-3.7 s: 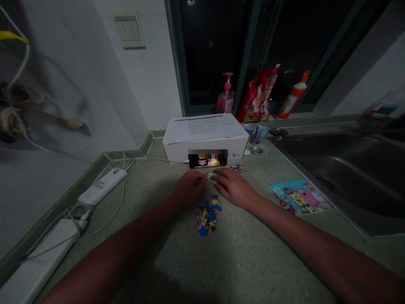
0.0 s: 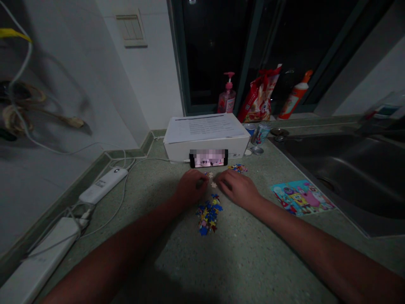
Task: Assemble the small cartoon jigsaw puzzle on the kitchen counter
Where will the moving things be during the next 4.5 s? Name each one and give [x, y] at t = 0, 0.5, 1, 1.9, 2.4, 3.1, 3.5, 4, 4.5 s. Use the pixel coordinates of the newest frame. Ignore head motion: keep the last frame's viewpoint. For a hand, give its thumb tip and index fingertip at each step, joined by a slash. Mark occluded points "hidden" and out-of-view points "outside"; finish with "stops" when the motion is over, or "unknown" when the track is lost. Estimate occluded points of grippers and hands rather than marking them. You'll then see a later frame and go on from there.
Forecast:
left hand: [206, 181]/[207, 182] [207, 185]/[209, 184] [209, 185]/[210, 184] [209, 185]/[209, 187] [207, 182]/[208, 185] [205, 180]/[206, 183] [201, 175]/[202, 178] stops
right hand: [220, 182]/[217, 183] [215, 187]/[215, 185] [217, 182]/[215, 184] [217, 182]/[216, 186] [215, 185]/[215, 186] [216, 187]/[212, 181] [212, 203]/[209, 200] [213, 187]/[209, 177] [216, 186]/[211, 184]

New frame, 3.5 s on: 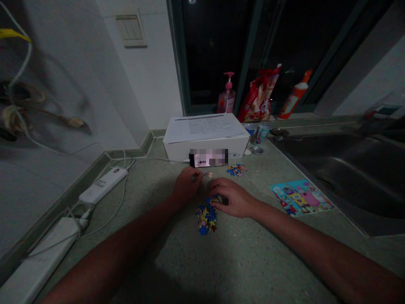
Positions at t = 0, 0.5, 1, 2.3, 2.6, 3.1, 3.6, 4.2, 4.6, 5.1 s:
left hand: [201, 175]/[202, 177] [201, 175]/[202, 177] [202, 175]/[203, 178] [204, 184]/[209, 176] [205, 186]/[211, 177] [207, 185]/[214, 179] [222, 188]/[227, 180] [203, 199]/[208, 191] [212, 228]/[218, 206] [211, 225]/[216, 206]
right hand: [211, 203]/[208, 199] [213, 186]/[208, 177] [215, 186]/[211, 184] [219, 188]/[216, 185] [227, 181]/[225, 181] [246, 165]/[245, 167] [245, 166]/[245, 168] [226, 182]/[220, 180] [226, 187]/[222, 184] [216, 207]/[209, 196]

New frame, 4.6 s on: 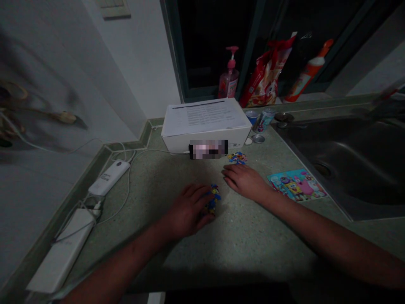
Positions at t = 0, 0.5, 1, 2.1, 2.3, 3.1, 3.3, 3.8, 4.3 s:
pile of blue and yellow puzzle pieces: [213, 201] [211, 204] [208, 204] [203, 204] stops
left hand: [211, 217]/[217, 198] [210, 213]/[215, 196] [204, 203]/[209, 195] [194, 190]/[200, 187] [192, 188]/[199, 185] [191, 186]/[196, 182] [191, 185]/[195, 182] [186, 181]/[192, 180] [185, 183]/[191, 181]
right hand: [225, 178]/[221, 174] [215, 197]/[209, 188] [214, 197]/[209, 191] [217, 191]/[210, 188] [217, 191]/[209, 189] [207, 206]/[201, 198] [210, 200]/[203, 195] [216, 194]/[207, 191] [217, 193]/[208, 191]

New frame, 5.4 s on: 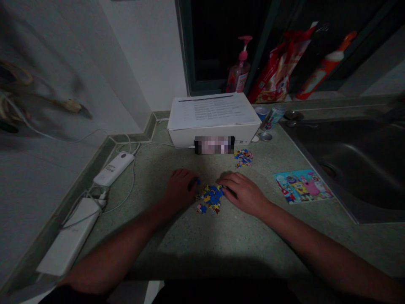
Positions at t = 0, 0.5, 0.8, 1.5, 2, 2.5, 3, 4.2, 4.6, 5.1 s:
pile of blue and yellow puzzle pieces: [210, 198] [210, 198] [210, 198] [210, 198] [210, 198] [212, 203] [216, 205] stops
blue puzzle piece: [198, 182] [201, 178] [205, 175] stops
left hand: [194, 182]/[198, 178] [197, 181]/[203, 176] [201, 177]/[206, 173] [196, 176]/[201, 171] [204, 190]/[208, 190] [207, 198]/[211, 192] [202, 193]/[205, 192] [212, 207]/[210, 206] [208, 199]/[210, 197] [206, 197]/[209, 195]
right hand: [223, 189]/[216, 185] [217, 200]/[210, 196] [218, 200]/[211, 197] [219, 198]/[213, 196] [219, 198]/[214, 196] [214, 206]/[210, 196] [220, 199]/[217, 198] [218, 203]/[216, 202] [218, 200]/[213, 197] [217, 207]/[215, 206]

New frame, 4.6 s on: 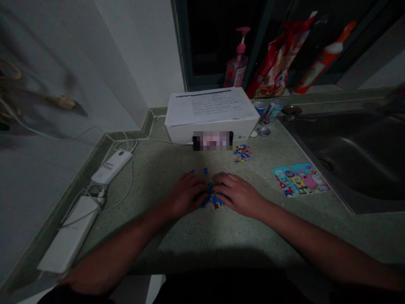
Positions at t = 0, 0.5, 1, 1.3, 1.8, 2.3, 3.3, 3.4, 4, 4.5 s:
right hand: [217, 195]/[213, 192] [216, 201]/[214, 201] [219, 195]/[216, 196] [219, 191]/[218, 191] [219, 192]/[217, 192] [217, 188]/[214, 184] [221, 176]/[217, 171] [220, 178]/[216, 172] [220, 172]/[216, 167] [219, 170]/[216, 165]

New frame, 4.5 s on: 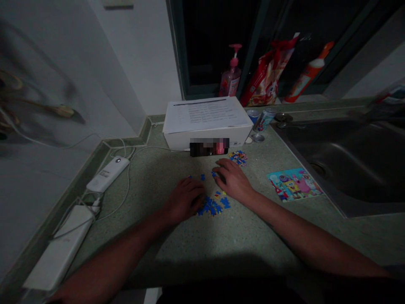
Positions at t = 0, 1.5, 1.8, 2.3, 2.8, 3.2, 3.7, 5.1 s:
right hand: [216, 176]/[213, 171] [214, 204]/[211, 201] [214, 203]/[213, 204] [213, 199]/[213, 201] [212, 201]/[213, 203] [214, 197]/[213, 198] [214, 196]/[213, 197] [210, 200]/[211, 200]

